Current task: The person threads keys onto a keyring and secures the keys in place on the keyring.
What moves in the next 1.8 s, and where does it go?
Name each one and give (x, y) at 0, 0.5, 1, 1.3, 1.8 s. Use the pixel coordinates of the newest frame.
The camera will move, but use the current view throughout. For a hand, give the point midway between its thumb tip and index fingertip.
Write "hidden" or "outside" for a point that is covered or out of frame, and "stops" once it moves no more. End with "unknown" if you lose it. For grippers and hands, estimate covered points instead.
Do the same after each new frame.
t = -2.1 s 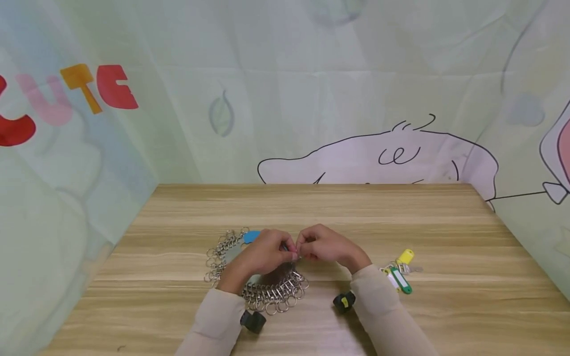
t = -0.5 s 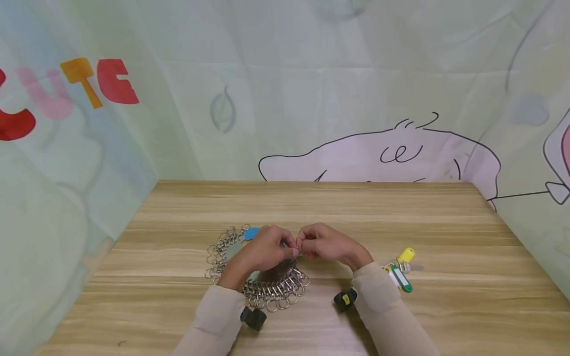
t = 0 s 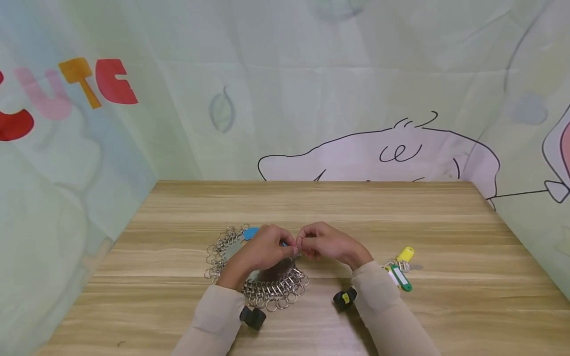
right hand: (290, 245) (290, 247) (292, 244) (313, 231) (356, 225)

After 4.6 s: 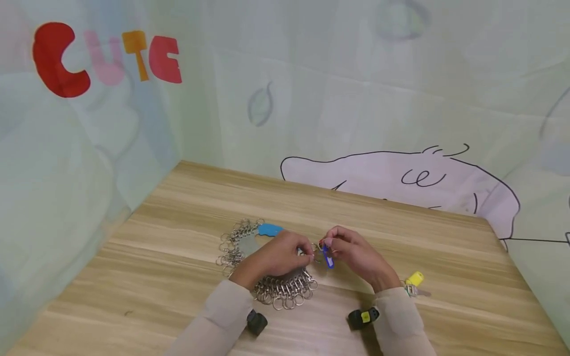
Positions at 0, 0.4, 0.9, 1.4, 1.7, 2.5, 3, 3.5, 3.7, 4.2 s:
right hand: (316, 241) (317, 243) (315, 247) (306, 251) stops

